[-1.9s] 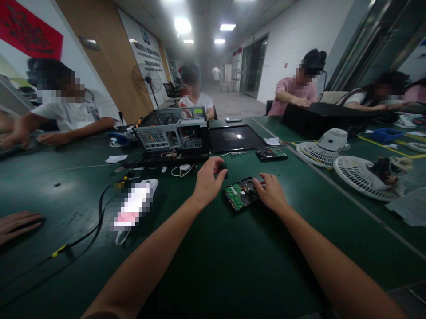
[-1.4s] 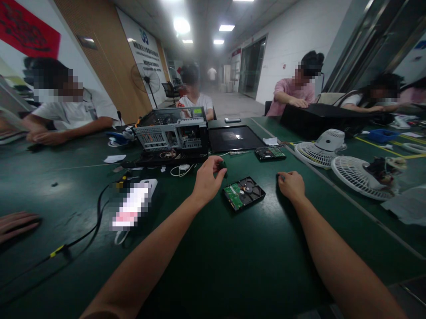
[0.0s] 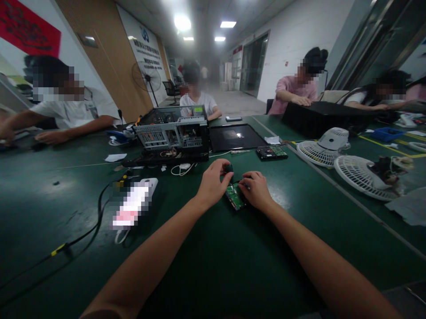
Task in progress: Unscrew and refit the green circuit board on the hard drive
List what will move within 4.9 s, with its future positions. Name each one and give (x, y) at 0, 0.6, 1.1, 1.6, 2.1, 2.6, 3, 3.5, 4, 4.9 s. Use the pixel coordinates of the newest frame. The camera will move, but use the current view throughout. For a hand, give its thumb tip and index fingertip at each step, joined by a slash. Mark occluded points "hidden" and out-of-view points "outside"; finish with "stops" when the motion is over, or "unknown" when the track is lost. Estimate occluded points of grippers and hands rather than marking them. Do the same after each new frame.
green-handled screwdriver: (228, 170) (228, 170) (228, 170) (229, 170) (229, 170) (228, 170) (222, 175) (254, 169) (268, 173) (262, 174)
left hand: (231, 174)/(231, 164) (231, 174)/(231, 164) (231, 173)/(231, 164) (231, 173)/(231, 164) (231, 173)/(231, 164) (232, 173)/(232, 164) (226, 165)/(223, 160) (237, 175)/(233, 167) (235, 186)/(231, 177) (246, 211)/(237, 177)
right hand: (241, 184)/(240, 185) (241, 184)/(240, 185) (242, 184)/(239, 185) (241, 184)/(239, 185) (242, 183)/(240, 184) (246, 180)/(244, 180) (257, 176)/(257, 176) (252, 176)/(252, 171) (265, 176)/(264, 174) (260, 176)/(259, 176)

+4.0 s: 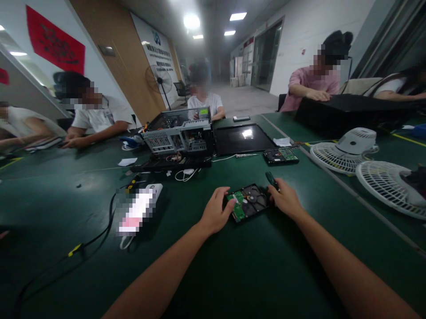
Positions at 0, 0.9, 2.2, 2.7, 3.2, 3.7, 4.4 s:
black hard drive: (248, 202) (246, 203) (247, 204) (251, 212) (251, 210) (252, 209) (253, 204)
green circuit board: (236, 206) (237, 208) (236, 208) (238, 214) (238, 210) (239, 210) (240, 205)
green-handled screwdriver: (272, 182) (265, 183) (276, 179) (275, 183) (265, 187) (262, 189) (254, 185)
left hand: (234, 199)/(231, 187) (245, 226)/(237, 188) (243, 228)/(237, 200) (244, 242)/(242, 208) (242, 236)/(241, 207) (243, 235)/(242, 206) (244, 227)/(241, 201)
right hand: (269, 186)/(269, 183) (264, 186)/(263, 185) (273, 180)/(270, 183) (269, 188)/(277, 172) (262, 196)/(271, 172) (260, 197)/(266, 175) (258, 180)/(253, 173)

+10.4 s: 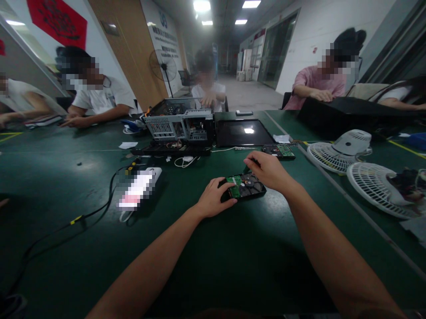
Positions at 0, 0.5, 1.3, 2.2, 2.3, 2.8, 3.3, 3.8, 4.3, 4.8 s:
right hand: (247, 160)/(246, 163) (246, 161)/(247, 163) (242, 160)/(236, 162) (247, 157)/(243, 156) (248, 157)/(244, 155) (248, 159)/(243, 160) (247, 156)/(243, 157) (248, 157)/(247, 158) (247, 158)/(242, 161) (251, 154)/(247, 158)

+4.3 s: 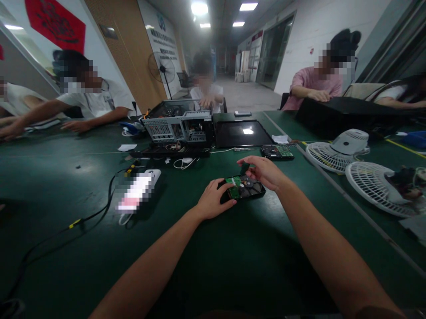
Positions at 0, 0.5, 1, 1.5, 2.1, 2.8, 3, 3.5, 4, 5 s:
black hard drive: (245, 187) (246, 186) (246, 186) (245, 187) (245, 186) (246, 187) (246, 187) (245, 187) (244, 186) (239, 181)
green-handled screwdriver: (244, 169) (245, 166) (244, 166) (243, 169) (243, 166) (244, 170) (244, 169) (245, 167) (244, 167) (208, 181)
left hand: (235, 202)/(234, 185) (235, 202)/(234, 185) (235, 202)/(234, 185) (235, 202)/(234, 185) (235, 202)/(234, 185) (234, 202)/(234, 185) (234, 202)/(234, 185) (234, 205)/(234, 184) (231, 201)/(230, 180) (211, 178)/(214, 178)
right hand: (245, 160)/(240, 162) (249, 156)/(245, 159) (247, 158)/(245, 157) (243, 163)/(243, 162) (244, 160)/(243, 161) (244, 162)/(241, 162) (245, 159)/(239, 160) (245, 155)/(246, 160) (241, 158)/(245, 159) (234, 191)/(233, 169)

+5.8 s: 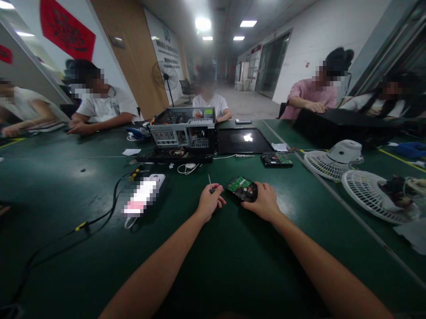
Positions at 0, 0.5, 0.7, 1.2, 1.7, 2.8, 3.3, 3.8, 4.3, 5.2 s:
black hard drive: (244, 191) (238, 190) (240, 192) (237, 190) (255, 179) (301, 177) (264, 190) (244, 202) (230, 201) (231, 202)
green circuit board: (238, 184) (232, 181) (233, 179) (230, 178) (248, 168) (267, 180) (267, 180) (267, 180) (267, 180) (256, 185)
green-handled screwdriver: (212, 190) (218, 195) (215, 194) (212, 194) (213, 198) (213, 201) (214, 202) (213, 201) (204, 197) (206, 195)
left hand: (223, 185)/(220, 184) (230, 190)/(229, 192) (228, 189)/(226, 191) (224, 188)/(223, 190) (225, 188)/(226, 186) (223, 195)/(226, 185) (223, 196)/(226, 185) (223, 196)/(225, 184) (213, 193)/(217, 180) (209, 185)/(211, 187)
right hand: (244, 201)/(253, 182) (237, 198)/(247, 182) (256, 181)/(253, 183) (252, 185)/(233, 190) (269, 176)/(253, 176) (309, 175)/(302, 176) (278, 187)/(265, 187) (256, 199)/(256, 203) (243, 202)/(246, 208) (258, 188)/(259, 185)

